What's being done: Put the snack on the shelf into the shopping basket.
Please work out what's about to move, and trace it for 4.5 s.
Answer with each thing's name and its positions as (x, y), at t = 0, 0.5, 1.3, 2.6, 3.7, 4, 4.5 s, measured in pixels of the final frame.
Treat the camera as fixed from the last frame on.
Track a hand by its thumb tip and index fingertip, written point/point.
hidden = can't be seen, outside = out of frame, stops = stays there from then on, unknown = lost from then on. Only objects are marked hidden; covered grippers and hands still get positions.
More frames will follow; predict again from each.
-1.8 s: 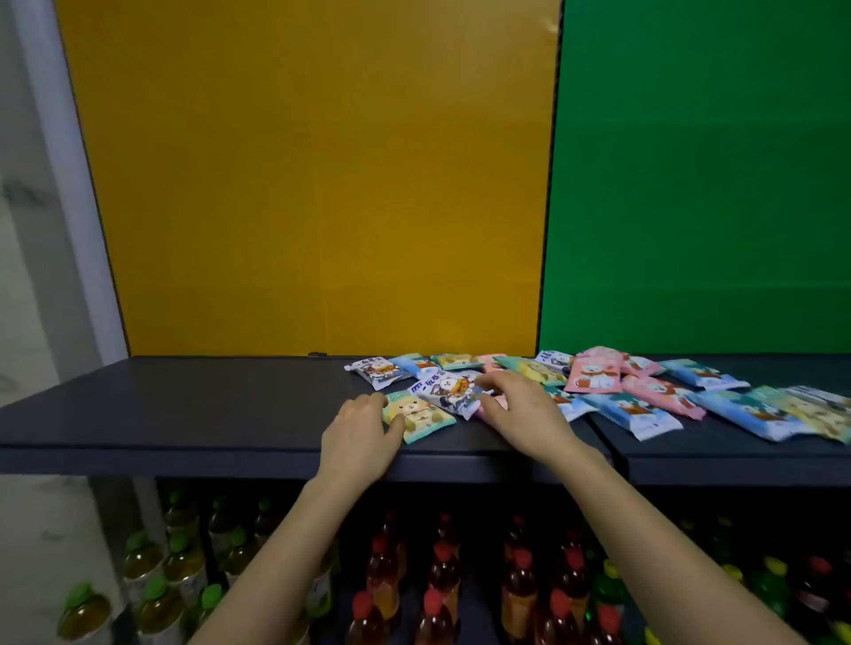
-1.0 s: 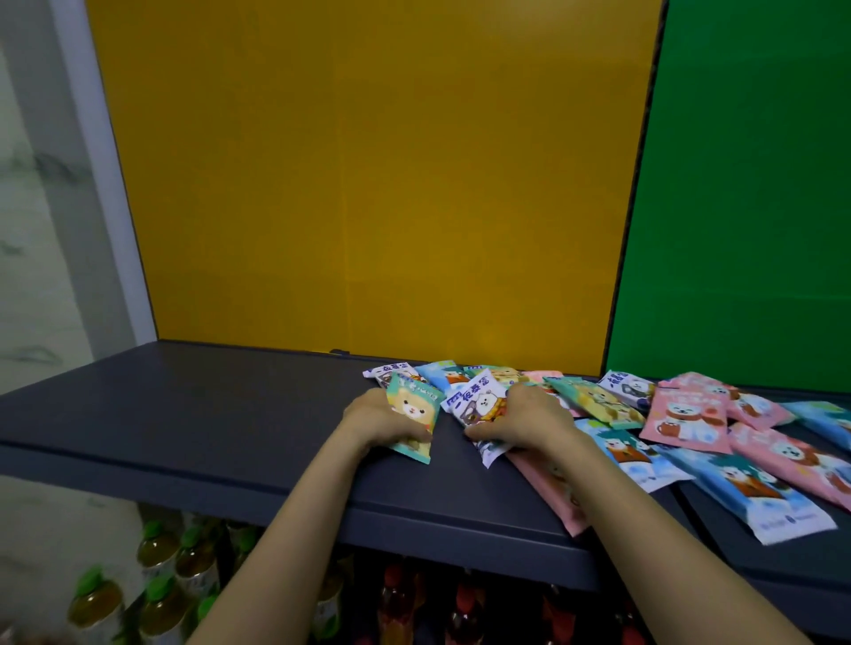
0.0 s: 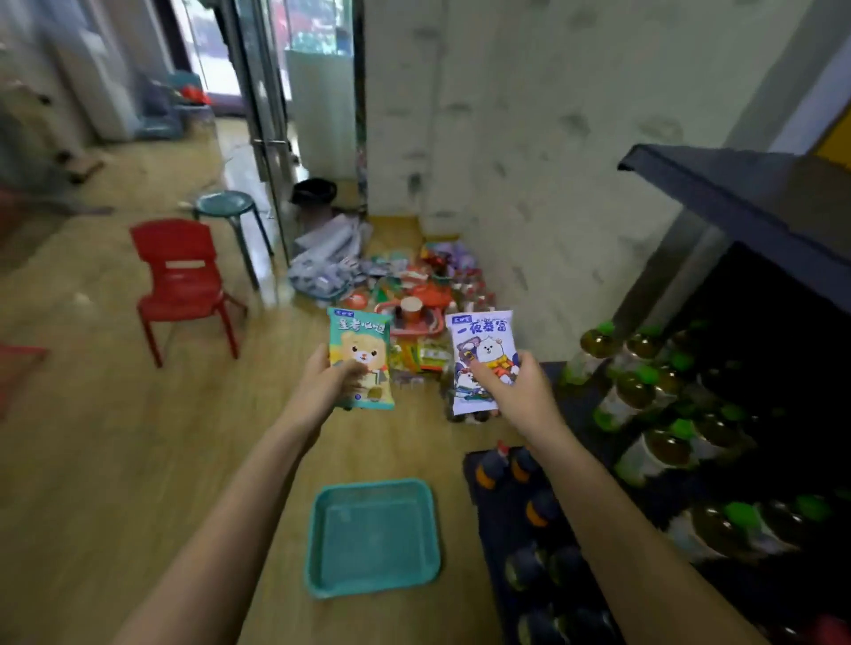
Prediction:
green and yellow snack packet: (362, 358) (314, 437) (337, 518) (337, 527) stops
white and purple snack packet: (481, 360) (373, 435) (366, 515) (361, 520) stops
left hand: (362, 367)/(358, 353) (311, 437)/(315, 433) (334, 522)/(332, 520) (330, 423)/(330, 422) outside outside outside
right hand: (470, 360)/(491, 360) (363, 437)/(378, 437) (365, 515)/(372, 515) (389, 426)/(390, 414) outside unknown

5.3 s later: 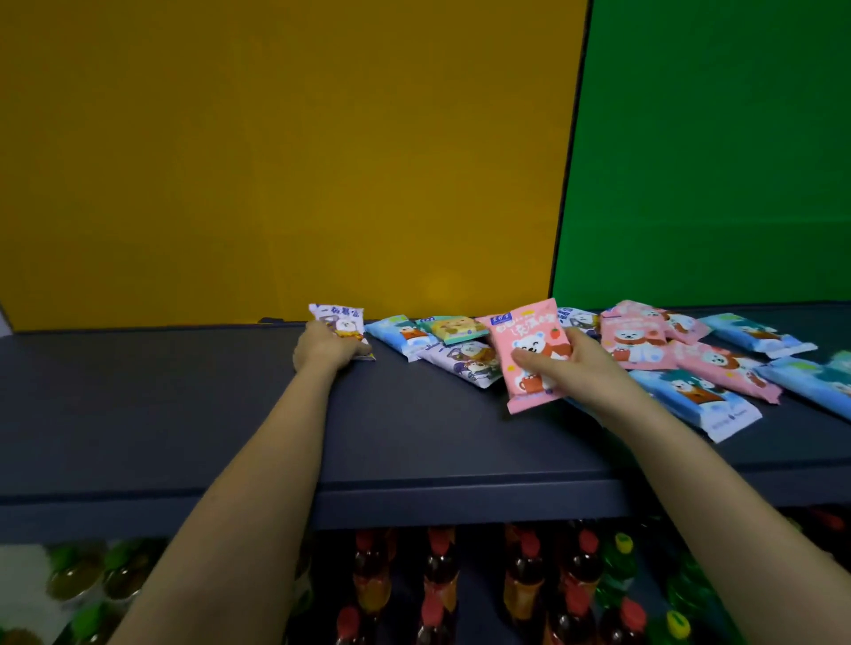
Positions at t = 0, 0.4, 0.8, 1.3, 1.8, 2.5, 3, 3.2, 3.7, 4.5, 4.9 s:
white and purple snack packet: (340, 328) (246, 381) hidden hidden outside outside outside outside stops
pink snack packet: (532, 354) (445, 372) outside hidden outside outside outside outside stops
left hand: (370, 346)/(334, 334) (275, 390)/(266, 374) outside unknown
right hand: (509, 354)/(525, 342) (418, 365)/(430, 351) outside unknown

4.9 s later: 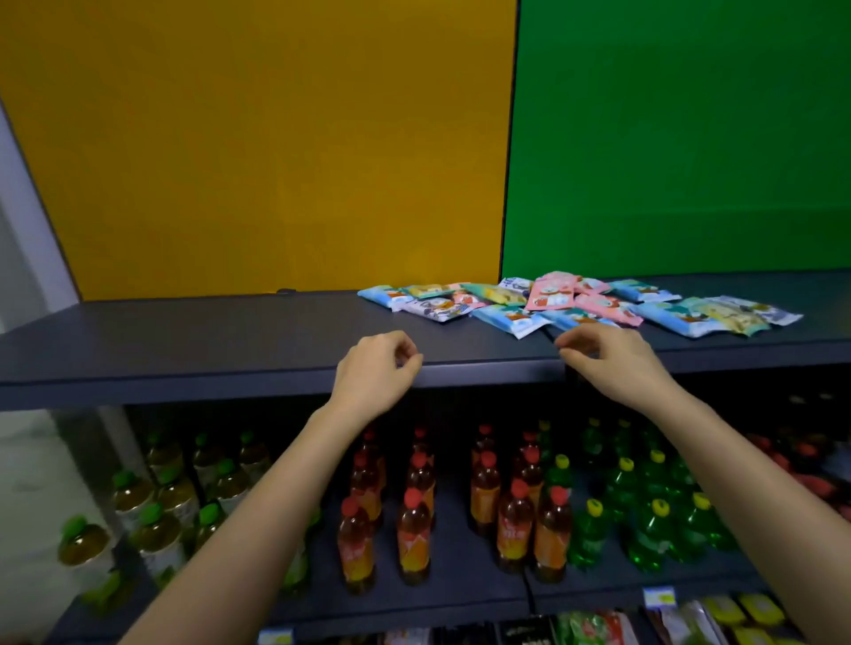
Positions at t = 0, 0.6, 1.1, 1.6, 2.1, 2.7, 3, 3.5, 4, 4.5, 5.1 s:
light blue snack packet: (386, 297) (386, 297) (393, 294) (379, 287) (217, 377) hidden hidden outside outside stops
light blue snack packet: (511, 319) (502, 317) (497, 295) (495, 288) (355, 329) outside outside outside outside outside outside
left hand: (419, 350)/(417, 350) (390, 323)/(377, 325) (403, 283)/(368, 289) (392, 293)/(385, 289) (239, 375)/(220, 362) unknown
right hand: (560, 352)/(553, 348) (485, 319)/(522, 324) (479, 299)/(484, 294) (478, 288)/(485, 286) (338, 333)/(340, 324) outside outside outside outside outside outside

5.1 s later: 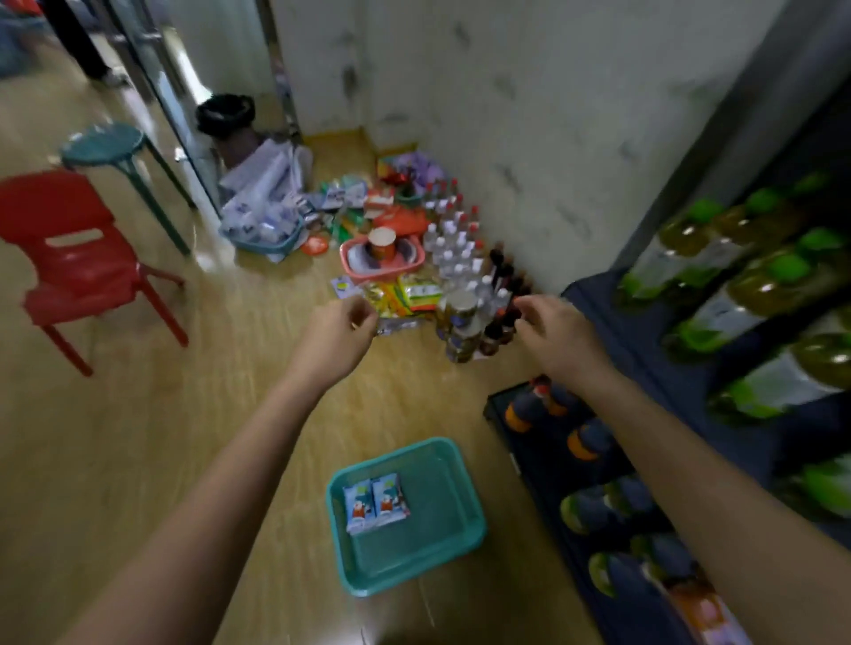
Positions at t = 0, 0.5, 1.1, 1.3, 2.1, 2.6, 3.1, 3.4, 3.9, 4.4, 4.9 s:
white and purple snack packet: hidden hidden hidden hidden hidden hidden hidden outside (319, 397) (343, 501) (362, 502)
light blue snack packet: hidden hidden hidden hidden hidden hidden hidden hidden (449, 384) (393, 493) (387, 496)
left hand: (371, 311)/(370, 323) outside unknown

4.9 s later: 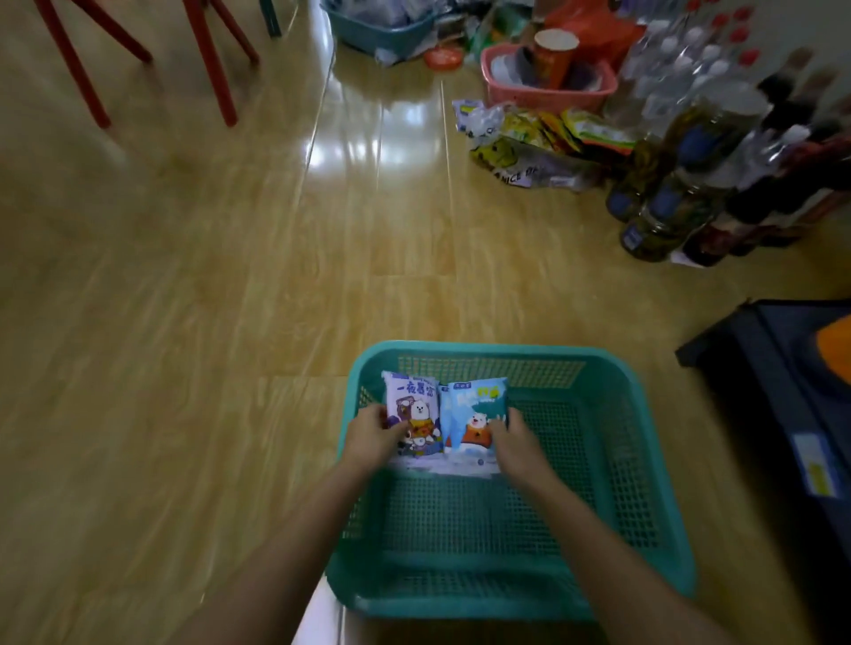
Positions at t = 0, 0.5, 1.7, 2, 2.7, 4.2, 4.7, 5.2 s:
left hand: (405, 425)/(396, 424) (395, 311)/(390, 306) unknown
right hand: (492, 420)/(487, 419) (593, 353)/(594, 329) unknown

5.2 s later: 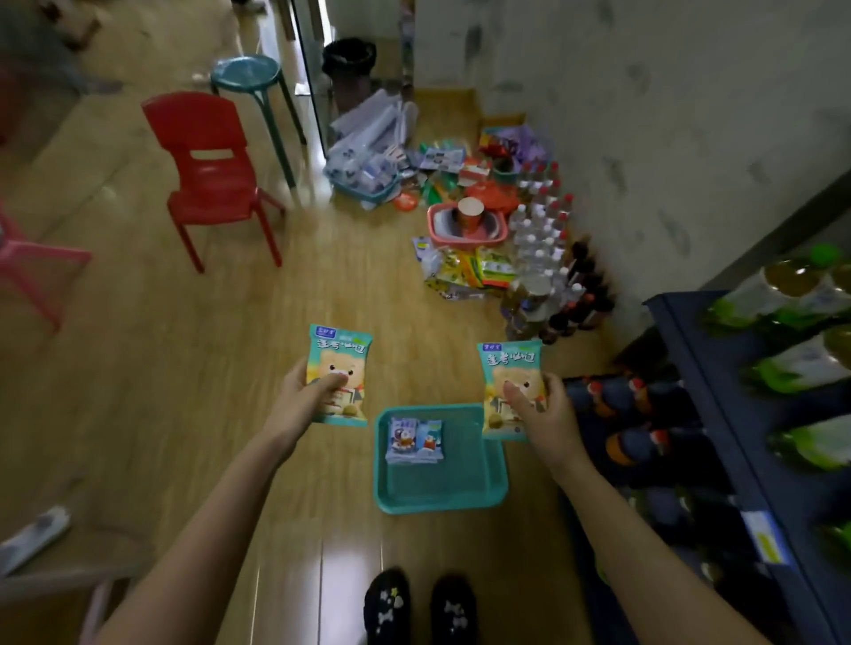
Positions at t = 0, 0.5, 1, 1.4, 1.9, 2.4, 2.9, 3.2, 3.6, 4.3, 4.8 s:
green and yellow snack packet: (338, 375) (390, 440) (403, 441) (407, 439) (407, 439) (407, 439) hidden hidden hidden hidden hidden
green and yellow snack packet: (513, 388) (443, 441) (427, 438) (433, 439) (433, 439) (433, 439) hidden hidden hidden hidden hidden
left hand: (343, 375)/(342, 364) (383, 439)/(385, 435) (401, 434)/(394, 433) (396, 428)/(389, 424) (408, 281)/(402, 280) (668, 147)/(626, 158) unknown
right hand: (506, 384)/(517, 376) (449, 437)/(451, 433) (431, 435)/(436, 433) (438, 433)/(447, 427) (600, 334)/(602, 318) outside unknown

